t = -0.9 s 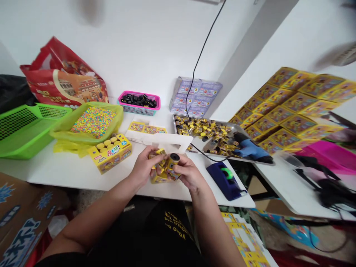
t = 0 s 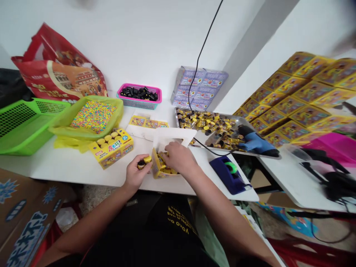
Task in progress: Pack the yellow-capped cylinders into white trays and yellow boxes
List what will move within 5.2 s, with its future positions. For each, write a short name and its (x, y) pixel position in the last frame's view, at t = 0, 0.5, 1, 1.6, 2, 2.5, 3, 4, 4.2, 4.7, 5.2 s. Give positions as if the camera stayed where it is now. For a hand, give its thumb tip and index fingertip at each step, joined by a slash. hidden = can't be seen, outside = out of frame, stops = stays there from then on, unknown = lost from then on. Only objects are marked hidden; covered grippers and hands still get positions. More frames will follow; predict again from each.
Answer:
yellow-capped cylinder: hidden hidden hidden hidden hidden hidden hidden (171, 153) (169, 154) (163, 161) (159, 165)
left hand: (153, 163)/(148, 157) (151, 164)/(147, 159) (152, 164)/(149, 159) (151, 165)/(148, 161) (151, 164)/(147, 160) (151, 163)/(147, 160) (151, 165)/(147, 160) (151, 164)/(145, 160) (151, 164)/(145, 160) (151, 167)/(146, 162) (148, 169)/(143, 162)
right hand: (168, 156)/(167, 153) (165, 156)/(163, 149) (163, 157)/(157, 151) (163, 157)/(159, 151) (161, 160)/(159, 154) (159, 163)/(158, 159) (159, 149)/(158, 150) (169, 149)/(167, 150) (166, 160)/(168, 153) (159, 164)/(163, 165) (157, 162)/(162, 161)

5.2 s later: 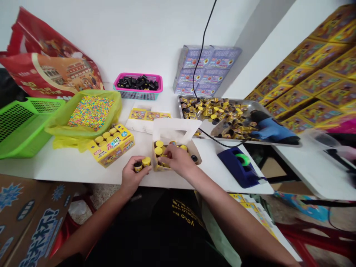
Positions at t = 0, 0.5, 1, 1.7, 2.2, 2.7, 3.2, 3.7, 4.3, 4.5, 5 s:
small bunch of yellow-capped cylinders: (142, 164) (157, 152) (147, 153) (157, 157) (163, 158) hidden hidden hidden hidden hidden hidden
left hand: (151, 167)/(145, 159) (165, 157)/(159, 143) (153, 143)/(153, 144) (170, 153)/(171, 142) (163, 160)/(162, 158) (172, 149)/(172, 143) (166, 152)/(169, 148) (161, 149)/(165, 151) (169, 155)/(167, 161) (167, 147)/(167, 150) (169, 148)/(170, 151)
right hand: (160, 158)/(166, 157) (164, 150)/(163, 147) (166, 150)/(165, 143) (171, 151)/(172, 144) (171, 156)/(168, 150) (180, 140)/(179, 139) (175, 147)/(174, 138) (171, 163)/(174, 160) (183, 160)/(179, 156) (180, 154)/(179, 148) (184, 148)/(179, 143)

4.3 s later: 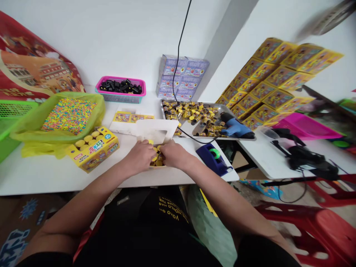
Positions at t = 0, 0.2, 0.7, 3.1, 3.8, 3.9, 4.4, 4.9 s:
handful of yellow-capped cylinders: hidden hidden hidden (190, 111) (190, 109) (199, 108) (172, 144) (175, 147)
yellow-capped cylinder: hidden hidden hidden hidden hidden hidden (162, 142) (154, 153)
left hand: (152, 154)/(151, 160) (150, 146)/(150, 150) (152, 147)/(153, 151) (139, 133)/(140, 133) (134, 130)/(134, 130) (134, 130)/(133, 127) (165, 149)/(163, 136) (159, 157)/(161, 151)
right hand: (166, 158)/(162, 155) (163, 153)/(162, 147) (166, 147)/(161, 143) (186, 114)/(194, 107) (184, 106)/(190, 108) (192, 101)/(196, 105) (168, 141)/(168, 140) (169, 142)/(172, 142)

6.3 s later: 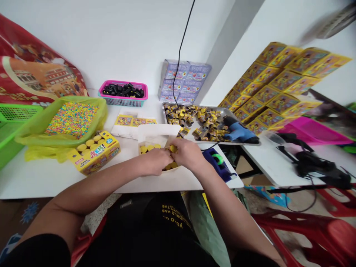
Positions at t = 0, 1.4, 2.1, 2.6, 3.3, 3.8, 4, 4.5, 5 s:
handful of yellow-capped cylinders: (172, 149) (175, 161) (180, 157) (197, 157) hidden hidden hidden hidden hidden
yellow-capped cylinder: hidden (165, 165) (171, 156) (170, 155) (175, 157) hidden hidden hidden hidden
few yellow-capped cylinders: hidden hidden hidden hidden hidden hidden hidden (200, 135) (180, 149)
left hand: (161, 165)/(167, 167) (176, 173)/(176, 158) (168, 159)/(172, 156) (168, 159)/(170, 155) (178, 162)/(177, 156) (171, 165)/(169, 165) (175, 164)/(170, 160) (166, 144)/(161, 147) (182, 153)/(174, 149)
right hand: (174, 152)/(171, 148) (172, 143)/(173, 152) (167, 159)/(169, 156) (189, 161)/(195, 152) (191, 147)/(189, 152) (195, 135)/(194, 131) (201, 131)/(199, 128) (202, 138)/(201, 134) (176, 153)/(173, 148)

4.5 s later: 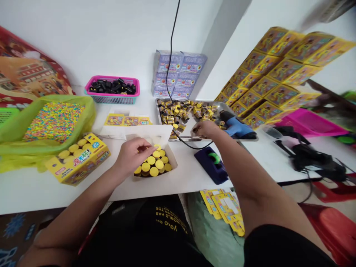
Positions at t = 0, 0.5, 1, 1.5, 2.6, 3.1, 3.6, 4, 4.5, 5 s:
few yellow-capped cylinders: (196, 132) (172, 152) (167, 156) (169, 153) (173, 154) hidden hidden hidden hidden hidden
yellow-capped cylinder: hidden hidden hidden hidden hidden hidden hidden (190, 130) (169, 163) hidden
left hand: (156, 147)/(152, 151) (174, 158)/(165, 152) (167, 153)/(160, 149) (163, 157)/(158, 146) (164, 155)/(161, 158) (141, 162)/(142, 161) (132, 152)/(130, 147) (135, 162)/(125, 148) (151, 175)/(144, 159) (145, 179)/(127, 147)
right hand: (198, 135)/(197, 131) (167, 156)/(164, 151) (162, 158)/(161, 153) (165, 151)/(167, 145) (167, 154)/(175, 151) (167, 157)/(172, 159) (183, 129)/(183, 126) (184, 133)/(187, 128) (168, 161)/(171, 157) unknown

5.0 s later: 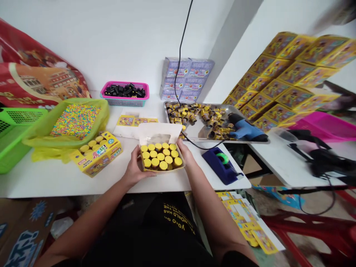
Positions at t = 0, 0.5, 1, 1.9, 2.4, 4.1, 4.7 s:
yellow display box with white-lined window lid: (161, 156) (160, 177) (159, 175) (158, 175) (158, 178) (158, 174) (162, 167)
left hand: (154, 174)/(138, 145) (144, 203)/(141, 159) (144, 197)/(141, 158) (139, 179)/(142, 172) (135, 174)/(146, 169) (159, 185)/(159, 171) (155, 184)/(151, 153)

